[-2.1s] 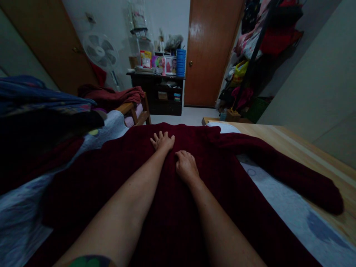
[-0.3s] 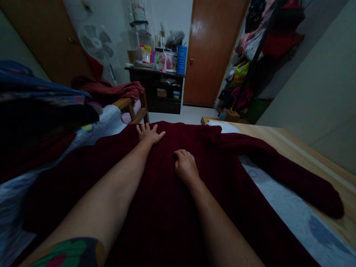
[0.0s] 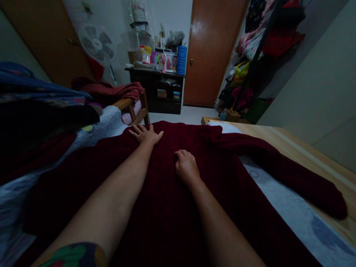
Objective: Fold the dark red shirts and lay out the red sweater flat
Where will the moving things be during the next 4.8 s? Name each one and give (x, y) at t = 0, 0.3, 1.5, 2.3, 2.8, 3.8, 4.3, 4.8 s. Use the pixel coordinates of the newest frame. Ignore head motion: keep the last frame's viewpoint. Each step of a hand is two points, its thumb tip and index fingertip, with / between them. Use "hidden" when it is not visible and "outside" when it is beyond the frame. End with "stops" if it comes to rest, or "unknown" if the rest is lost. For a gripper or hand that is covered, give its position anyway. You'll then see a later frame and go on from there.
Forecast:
left hand: (163, 131)/(151, 127) (171, 132)/(170, 126) (172, 131)/(164, 128) (163, 132)/(155, 128) (161, 149)/(152, 139) (165, 173)/(159, 159) (139, 164)/(136, 156) (163, 168)/(164, 155)

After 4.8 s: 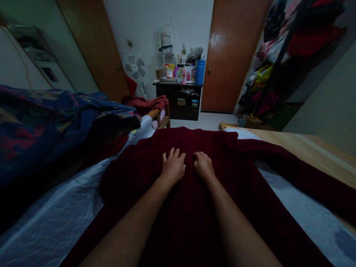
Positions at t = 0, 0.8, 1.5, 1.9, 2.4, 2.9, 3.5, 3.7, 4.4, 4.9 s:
left hand: (184, 165)/(185, 155) (161, 156)/(156, 155) (182, 164)/(183, 155) (167, 157)/(164, 151) (180, 160)/(176, 152) (177, 152)/(169, 145) (182, 162)/(180, 153) (186, 169)/(183, 158) (141, 185)/(145, 181) (152, 193)/(154, 186)

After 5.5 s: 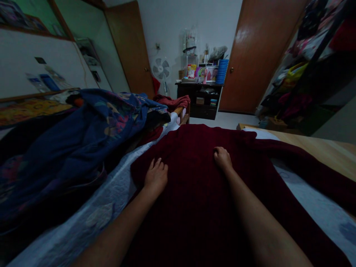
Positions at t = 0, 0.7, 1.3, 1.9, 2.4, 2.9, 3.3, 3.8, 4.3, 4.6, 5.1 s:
left hand: (166, 171)/(168, 167) (194, 181)/(191, 168) (198, 187)/(195, 173) (201, 209)/(208, 199) (217, 228)/(209, 200) outside/(223, 232) outside/(226, 239) outside/(225, 239) (218, 265)/(220, 230) (197, 233)/(197, 209) (203, 215)/(207, 202)
right hand: (216, 152)/(213, 149) (209, 160)/(210, 153) (210, 191)/(209, 178) (211, 215)/(210, 195) (223, 244)/(220, 218) (230, 246)/(223, 222) (237, 259)/(232, 232) (245, 255)/(244, 232) (228, 241)/(223, 219) stops

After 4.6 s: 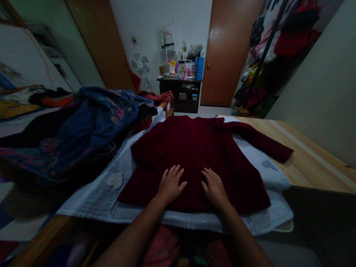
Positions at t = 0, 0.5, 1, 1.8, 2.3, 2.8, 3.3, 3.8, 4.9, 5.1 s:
left hand: (185, 182)/(184, 170) (188, 171)/(190, 163) (197, 172)/(199, 165) (197, 172)/(199, 165) (196, 172)/(199, 165) (196, 172)/(198, 165) (198, 172)/(199, 166) (200, 143)/(198, 138) (204, 147)/(206, 142) (207, 150)/(207, 143)
right hand: (204, 182)/(201, 172) (204, 182)/(201, 172) (204, 182)/(201, 172) (212, 165)/(214, 158) (230, 153)/(231, 146) (231, 136)/(231, 139) (232, 135)/(232, 137) (230, 133)/(230, 136) stops

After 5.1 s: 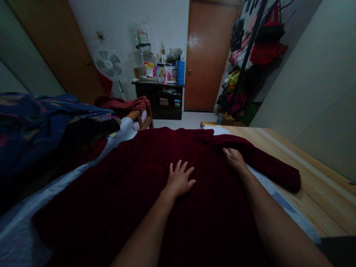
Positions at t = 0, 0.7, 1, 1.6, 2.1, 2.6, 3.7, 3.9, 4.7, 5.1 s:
right hand: (223, 149)/(223, 155) (225, 150)/(223, 147) (220, 148)/(220, 151) (222, 151)/(219, 148) (218, 144)/(220, 147) (221, 143)/(222, 147) (217, 152)/(221, 150) stops

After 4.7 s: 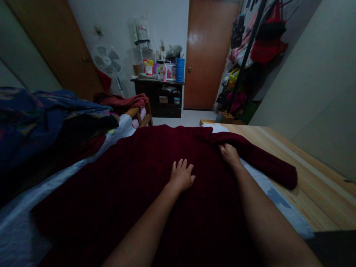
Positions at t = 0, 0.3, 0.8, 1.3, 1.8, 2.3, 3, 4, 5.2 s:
dark red sweater: (174, 176) (175, 176) (174, 176) (174, 176) (173, 177) (174, 179) (174, 183) (171, 192) (165, 207)
left hand: (194, 176)/(192, 166) (205, 164)/(206, 153) (213, 167)/(208, 155) (213, 167)/(209, 157) (210, 176)/(207, 164) (193, 194)/(192, 177) (191, 193)/(190, 179) (195, 222)/(191, 198) outside/(163, 240)
right hand: (219, 145)/(219, 149) (219, 146)/(219, 148) (219, 145)/(217, 147) (216, 148)/(218, 150) (216, 148)/(219, 149) (215, 150)/(220, 150) (228, 172)/(231, 173) (259, 227)/(260, 221) (249, 240)/(246, 225)

